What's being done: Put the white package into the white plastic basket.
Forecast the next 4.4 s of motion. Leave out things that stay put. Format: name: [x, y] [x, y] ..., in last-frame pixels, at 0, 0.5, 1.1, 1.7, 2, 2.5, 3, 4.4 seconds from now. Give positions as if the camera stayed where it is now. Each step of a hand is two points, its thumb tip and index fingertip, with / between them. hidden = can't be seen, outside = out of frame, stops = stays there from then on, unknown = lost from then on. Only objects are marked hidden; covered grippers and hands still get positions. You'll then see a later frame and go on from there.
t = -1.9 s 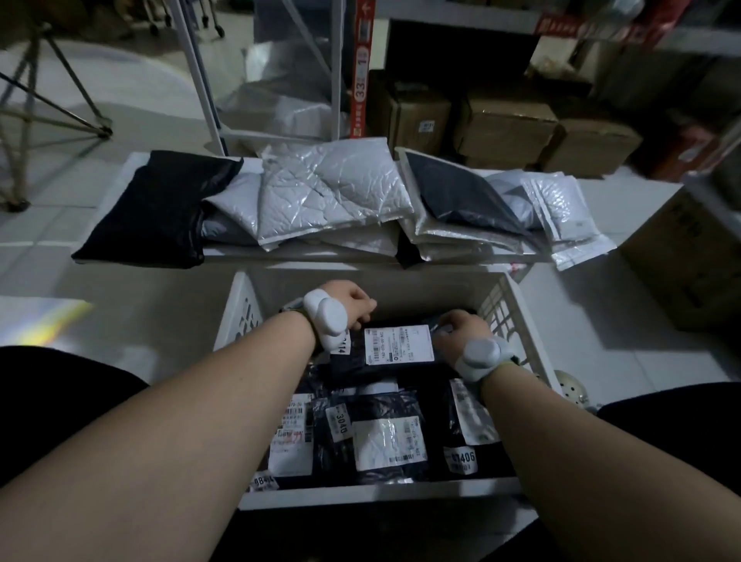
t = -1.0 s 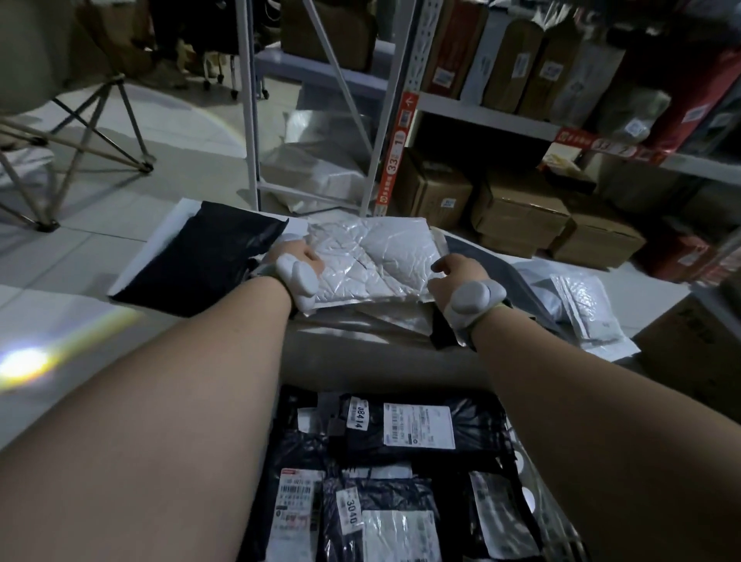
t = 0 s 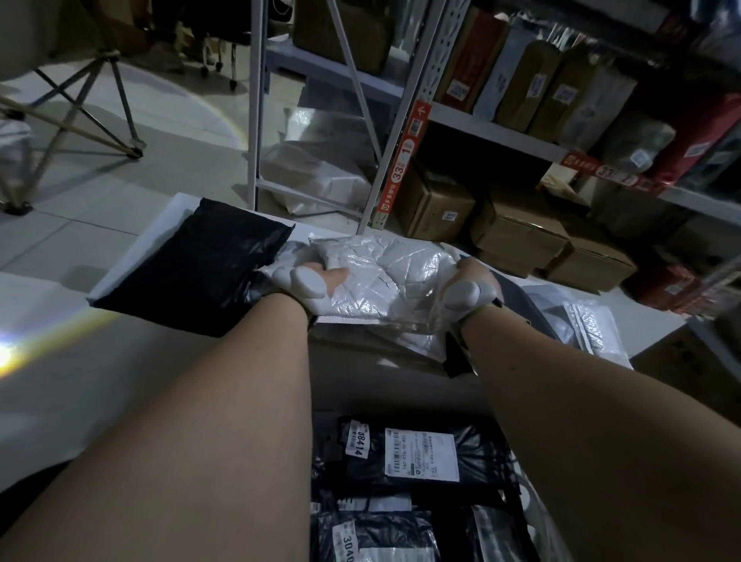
large white padded mailer: [382, 279] [389, 275] [430, 354] [442, 436] [425, 455] [441, 460] [422, 453] [427, 358]
left hand: [342, 262]/[326, 275] [342, 303]/[345, 272] [360, 391]/[371, 347] [411, 435]/[403, 427] [395, 457]/[370, 430] [382, 437]/[361, 461] [369, 387]/[391, 452] [402, 346]/[396, 345]
right hand: [452, 275]/[455, 268] [472, 280]/[469, 283] [513, 356]/[506, 370] [508, 427]/[484, 439] [508, 431]/[471, 432] [488, 446]/[484, 447] [471, 486]/[471, 485] [512, 435]/[522, 418]

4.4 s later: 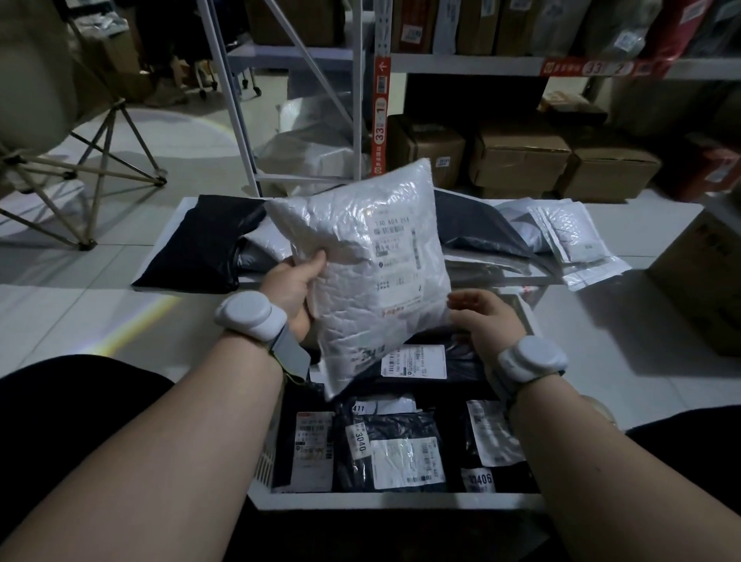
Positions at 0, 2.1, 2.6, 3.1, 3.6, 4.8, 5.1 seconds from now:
large white padded mailer: [370, 269] [375, 394] [346, 376] [337, 380] [338, 377] [341, 384] [331, 389]
left hand: [329, 255]/[334, 260] [338, 391]/[332, 394] [313, 374]/[297, 372] [313, 364]/[300, 364] [336, 396]/[325, 355] [335, 385]/[320, 366] [361, 349]/[349, 342]
right hand: [445, 313]/[448, 297] [426, 384]/[430, 387] [387, 387]/[390, 360] [381, 398]/[381, 371] [378, 370]/[367, 350] [383, 380]/[382, 361] [399, 355]/[402, 339]

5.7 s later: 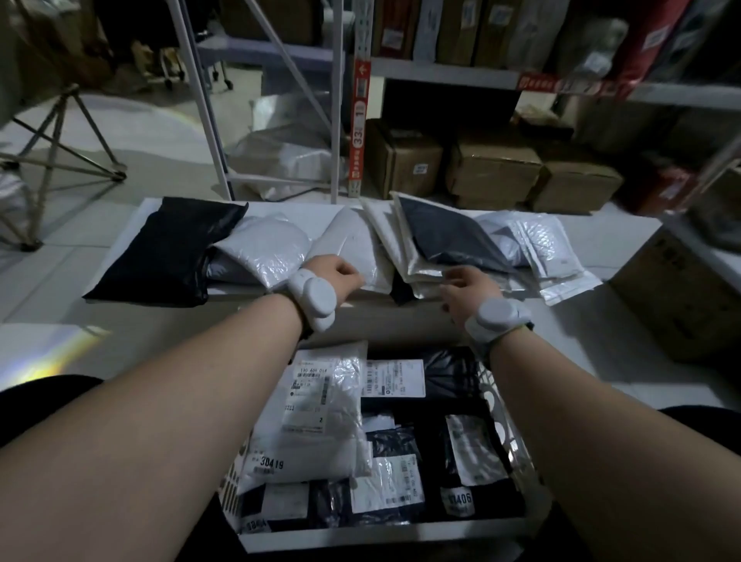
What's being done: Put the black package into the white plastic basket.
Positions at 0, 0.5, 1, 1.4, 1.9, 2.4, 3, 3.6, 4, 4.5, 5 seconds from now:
dark gray plastic mailer: [449, 235] [449, 235] [440, 230] [438, 228] [378, 244] [361, 238] [394, 253] [381, 281] [394, 296] [388, 300] [362, 268]
left hand: [363, 275]/[360, 279] [355, 240]/[353, 249] [352, 226]/[353, 235] [356, 233]/[354, 243] [353, 227]/[355, 252] [366, 246]/[349, 229] [359, 260]/[381, 237] [353, 272]/[352, 268] [348, 275]/[326, 260] [394, 298]/[389, 285] [374, 272]/[370, 272]
right hand: [437, 287]/[439, 276] [440, 255]/[447, 242] [429, 248]/[436, 259] [427, 253]/[423, 253] [390, 269]/[388, 272] [409, 270]/[402, 286] [433, 259]/[431, 269] [405, 282]/[409, 280] [414, 289]/[417, 277] [397, 286]/[384, 281] [420, 248]/[373, 268]

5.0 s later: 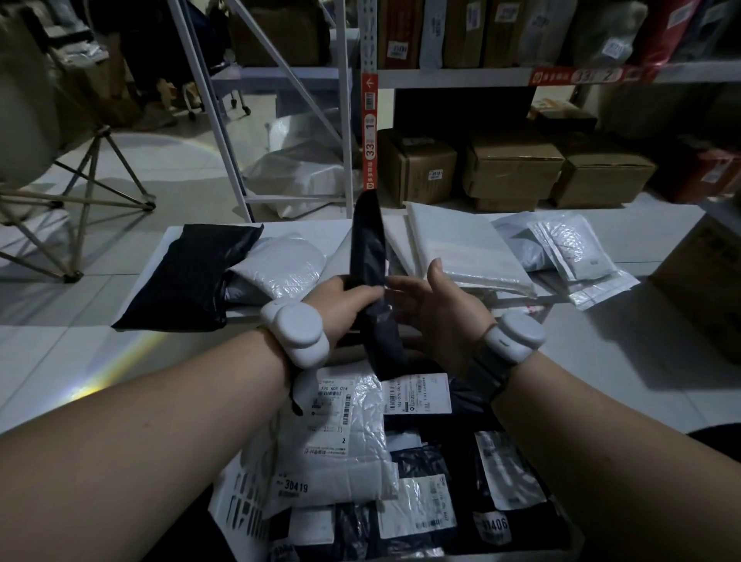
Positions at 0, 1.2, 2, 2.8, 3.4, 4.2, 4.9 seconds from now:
dark gray plastic mailer: [373, 284] [383, 330] [409, 376] [426, 403] [429, 409] [427, 416] [435, 415]
left hand: [384, 289]/[381, 289] [337, 328]/[335, 320] [359, 368]/[359, 362] [370, 391]/[376, 392] [388, 399]/[389, 392] [374, 418]/[382, 385] [399, 387]/[392, 368]
right hand: [431, 261]/[383, 284] [433, 331]/[436, 320] [462, 371]/[461, 354] [473, 392]/[475, 381] [472, 394]/[479, 382] [454, 407]/[448, 375] [452, 387]/[454, 375]

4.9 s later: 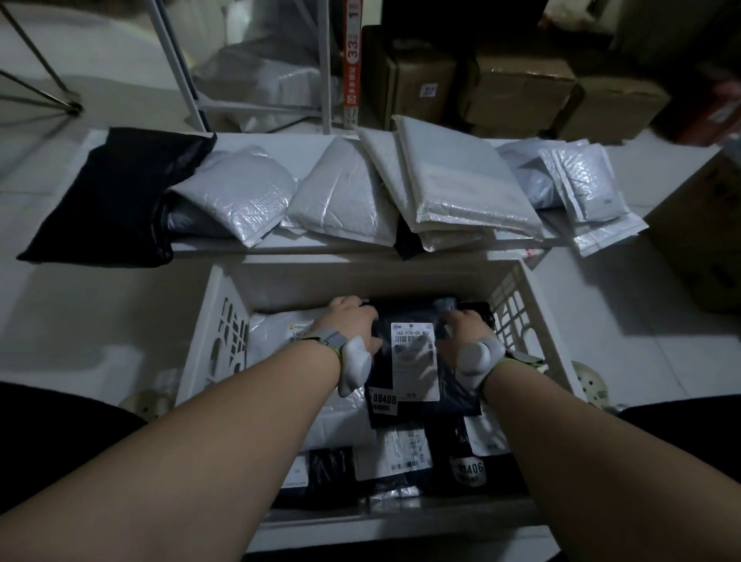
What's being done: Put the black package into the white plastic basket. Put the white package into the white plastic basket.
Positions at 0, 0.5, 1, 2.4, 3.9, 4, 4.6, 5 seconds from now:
small white bubble mailer: [585, 183] [585, 183] [585, 183] [582, 136] [389, 316] [391, 320] [380, 320] [379, 312]
left hand: [381, 335]/[373, 314] [399, 251]/[401, 252] [513, 170]/[504, 147] [534, 163]/[526, 159] [354, 317]/[360, 308] [355, 314]/[354, 318] [347, 322]/[359, 323] [342, 327]/[337, 293]
right hand: [439, 335]/[440, 322] [473, 245]/[469, 235] [569, 194]/[572, 183] [593, 172]/[585, 154] [416, 295]/[419, 294] [415, 314]/[419, 298] [428, 321]/[427, 313] [447, 314]/[427, 290]

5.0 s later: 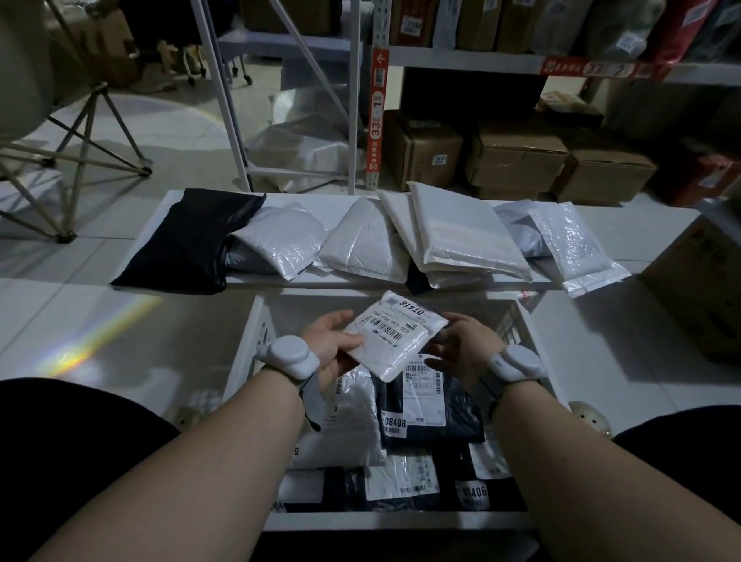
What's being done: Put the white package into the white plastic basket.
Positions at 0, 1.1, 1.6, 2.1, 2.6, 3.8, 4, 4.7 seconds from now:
small white bubble mailer: [391, 334] [400, 345] [441, 366] [483, 345] [481, 336] [478, 334] [474, 329] [453, 342]
left hand: [360, 344]/[357, 318] [367, 344]/[352, 337] [401, 371]/[404, 367] [457, 346]/[456, 365] [453, 336]/[458, 361] [398, 356]/[399, 359] [386, 350]/[390, 358] [355, 310]/[360, 317]
right hand: [448, 338]/[431, 318] [426, 362]/[425, 361] [459, 387]/[462, 376] [498, 367]/[496, 357] [482, 365]/[478, 356] [466, 377]/[462, 366] [462, 365]/[462, 356] [442, 350]/[444, 336]

